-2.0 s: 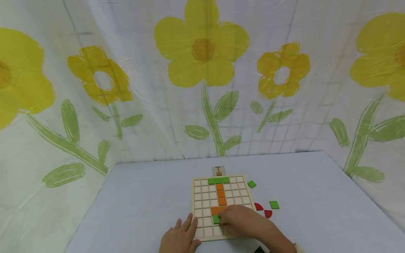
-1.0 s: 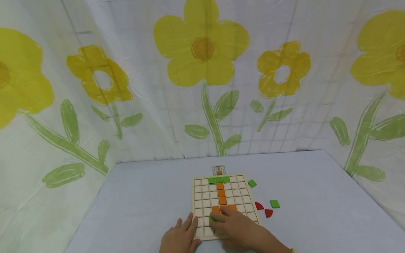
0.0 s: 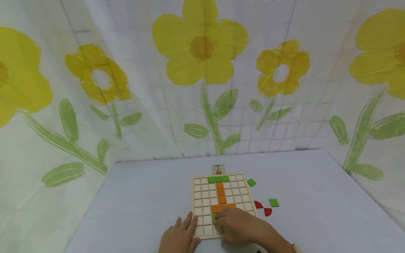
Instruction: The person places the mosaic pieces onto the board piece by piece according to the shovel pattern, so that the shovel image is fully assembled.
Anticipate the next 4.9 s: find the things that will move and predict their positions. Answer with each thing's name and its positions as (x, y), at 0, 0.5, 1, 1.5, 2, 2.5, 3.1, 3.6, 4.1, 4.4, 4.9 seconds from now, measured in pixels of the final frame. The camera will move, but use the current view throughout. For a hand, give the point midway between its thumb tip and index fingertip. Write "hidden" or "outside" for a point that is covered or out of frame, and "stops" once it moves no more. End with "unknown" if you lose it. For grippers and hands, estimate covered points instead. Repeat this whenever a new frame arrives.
green square tile: (274, 202) (274, 202) (274, 202) (272, 202) (269, 201) (260, 203) (242, 212) (233, 215) stops
right hand: (216, 236) (214, 234) (225, 240) (269, 205) (269, 203) (259, 207) (239, 218) (231, 220) (233, 220) (240, 214) (247, 193)

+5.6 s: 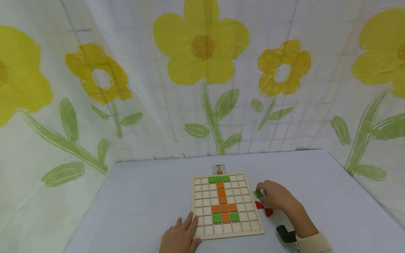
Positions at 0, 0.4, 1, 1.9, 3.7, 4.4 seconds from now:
green square tile: (258, 194) (260, 198) (244, 211) (226, 226) stops
right hand: (257, 197) (259, 202) (243, 215) (225, 230) (255, 201) (258, 203)

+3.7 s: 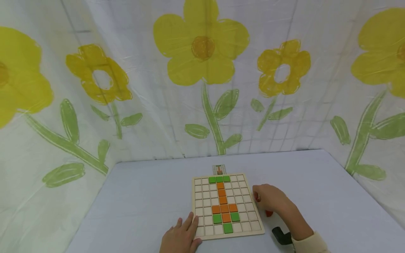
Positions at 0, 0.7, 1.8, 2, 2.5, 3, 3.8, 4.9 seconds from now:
red quarter-circle tile: (258, 199) (260, 199) (225, 220) (220, 227) stops
red quarter-circle tile: (269, 213) (269, 213) (269, 213) (269, 213) (269, 213) (269, 213) hidden (261, 199)
right hand: (255, 201) (258, 203) (221, 228) (217, 235) (213, 233) (215, 234) (261, 214) (258, 204)

